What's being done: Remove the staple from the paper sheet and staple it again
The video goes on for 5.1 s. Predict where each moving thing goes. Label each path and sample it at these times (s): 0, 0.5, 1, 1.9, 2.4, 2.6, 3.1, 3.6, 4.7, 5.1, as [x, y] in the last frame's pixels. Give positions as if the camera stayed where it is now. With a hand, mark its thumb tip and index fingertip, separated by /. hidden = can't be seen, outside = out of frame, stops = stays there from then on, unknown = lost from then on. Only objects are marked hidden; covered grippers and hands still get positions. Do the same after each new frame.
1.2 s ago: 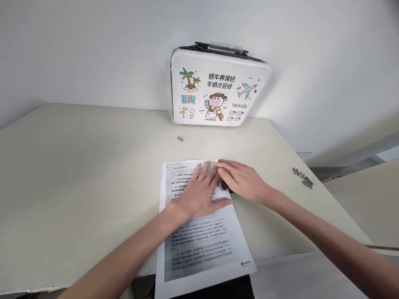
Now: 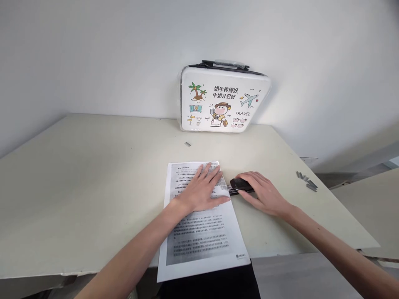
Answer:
black stapler with orange button: [243, 186] [251, 170] [250, 172] [259, 164] [218, 164] stops
printed paper sheets: [199, 214] [197, 212] [226, 197] [271, 173] stops
left hand: [231, 201]/[224, 173] [209, 208]/[212, 179] [222, 234]/[226, 197] [230, 174]/[227, 161] [197, 151]/[196, 152] [196, 151]/[195, 153] [186, 145]/[188, 149] [176, 143]/[182, 149] [172, 142]/[182, 151] [183, 146]/[187, 153]
right hand: [241, 190]/[236, 182] [252, 172]/[255, 169] [253, 175]/[255, 172] [263, 168]/[264, 164] [218, 165]/[219, 161] [217, 167]/[216, 161] [231, 159]/[223, 159] [232, 159]/[225, 156] [233, 159]/[228, 158] [220, 168]/[220, 161]

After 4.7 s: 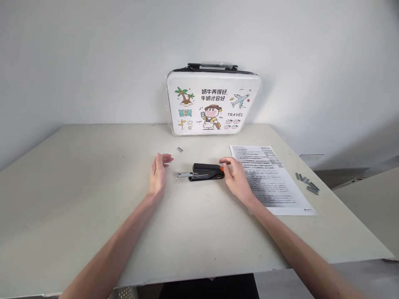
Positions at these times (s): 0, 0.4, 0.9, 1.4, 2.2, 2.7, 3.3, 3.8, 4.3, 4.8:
black stapler with orange button: [207, 172] [207, 172] [206, 173] [207, 175] [212, 170] [197, 164] [177, 152] stops
silver staple strip: hidden hidden hidden [184, 175] hidden hidden [181, 180] [200, 189] [280, 159] hidden
left hand: [158, 152]/[172, 159] [170, 155]/[176, 161] [173, 161]/[185, 162] [178, 161]/[189, 164] [186, 170]/[189, 163] [177, 165]/[183, 169] [175, 166]/[185, 166] [193, 167]/[212, 175] [196, 166]/[210, 173] [196, 165]/[210, 176]
right hand: [225, 165]/[220, 164] [211, 176]/[211, 168] [220, 176]/[211, 178] [215, 177]/[207, 185] [217, 172]/[216, 172] [195, 169]/[198, 164] [187, 171]/[184, 161] [199, 197]/[197, 189] [276, 166]/[277, 159] [291, 168]/[294, 164]

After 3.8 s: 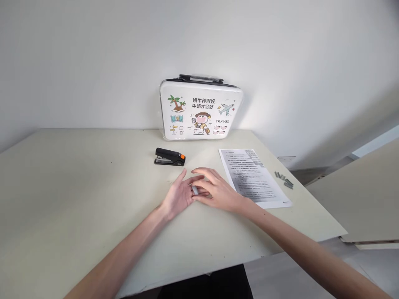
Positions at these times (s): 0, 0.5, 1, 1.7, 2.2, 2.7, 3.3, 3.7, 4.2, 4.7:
printed paper sheets: [251, 176] [251, 176] [251, 176] [251, 176] [251, 176] [251, 176] [252, 176] [245, 183] [212, 213] [193, 217]
silver staple strip: [195, 190] [263, 161] hidden hidden hidden hidden hidden hidden hidden hidden
left hand: [188, 170]/[206, 176] [191, 168]/[203, 175] [191, 168]/[204, 177] [185, 170]/[172, 179] [183, 173]/[181, 173] [182, 178]/[183, 173] [181, 178]/[184, 175] [186, 180]/[186, 169] [188, 182]/[188, 166] [189, 189]/[188, 172]
right hand: [194, 198]/[193, 190] [260, 166]/[260, 160] [272, 169]/[274, 165] [257, 211]/[256, 190] [258, 212]/[259, 191] [257, 212]/[259, 193] [253, 213]/[257, 191] [245, 229]/[248, 203] [204, 280]/[211, 236] [178, 283]/[186, 244]

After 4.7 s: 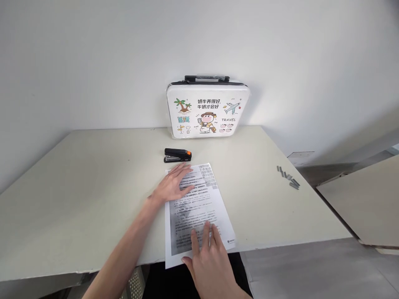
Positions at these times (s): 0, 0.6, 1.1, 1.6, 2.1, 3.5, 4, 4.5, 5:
black stapler with orange button: [178, 155] [178, 155] [177, 157] [218, 176] [249, 203] stops
printed paper sheets: [196, 209] [188, 211] stops
short silver staple strip: hidden hidden hidden [180, 150] [180, 150] [180, 150] [180, 150] [191, 159] [210, 173]
left hand: [193, 186]/[193, 171] [189, 182]/[190, 172] [179, 181]/[169, 187] [184, 181]/[169, 187] [186, 179]/[171, 185] [238, 202]/[230, 199] [195, 164]/[195, 162] [182, 153]/[180, 154] [217, 170]/[212, 165]
right hand: [183, 260]/[191, 231] [190, 191]/[198, 193] [183, 159]/[182, 152] [230, 179]/[227, 174] [264, 210]/[257, 198] [272, 197]/[262, 193] [270, 198]/[260, 194] [270, 197]/[259, 194] [272, 200]/[260, 196]

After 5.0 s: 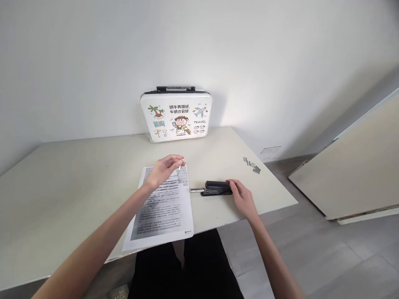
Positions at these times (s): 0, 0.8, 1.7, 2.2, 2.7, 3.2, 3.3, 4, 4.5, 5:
short silver staple strip: [180, 167] [199, 189] [197, 188] [196, 189] [195, 188] hidden hidden hidden hidden hidden
left hand: [183, 162]/[183, 160] [202, 193]/[199, 187] [197, 191]/[194, 187] [197, 191]/[194, 188] [196, 191]/[195, 188] [196, 193]/[196, 189] [196, 194]/[195, 189] [196, 194]/[194, 191] [195, 192]/[194, 190] [196, 195]/[197, 194]

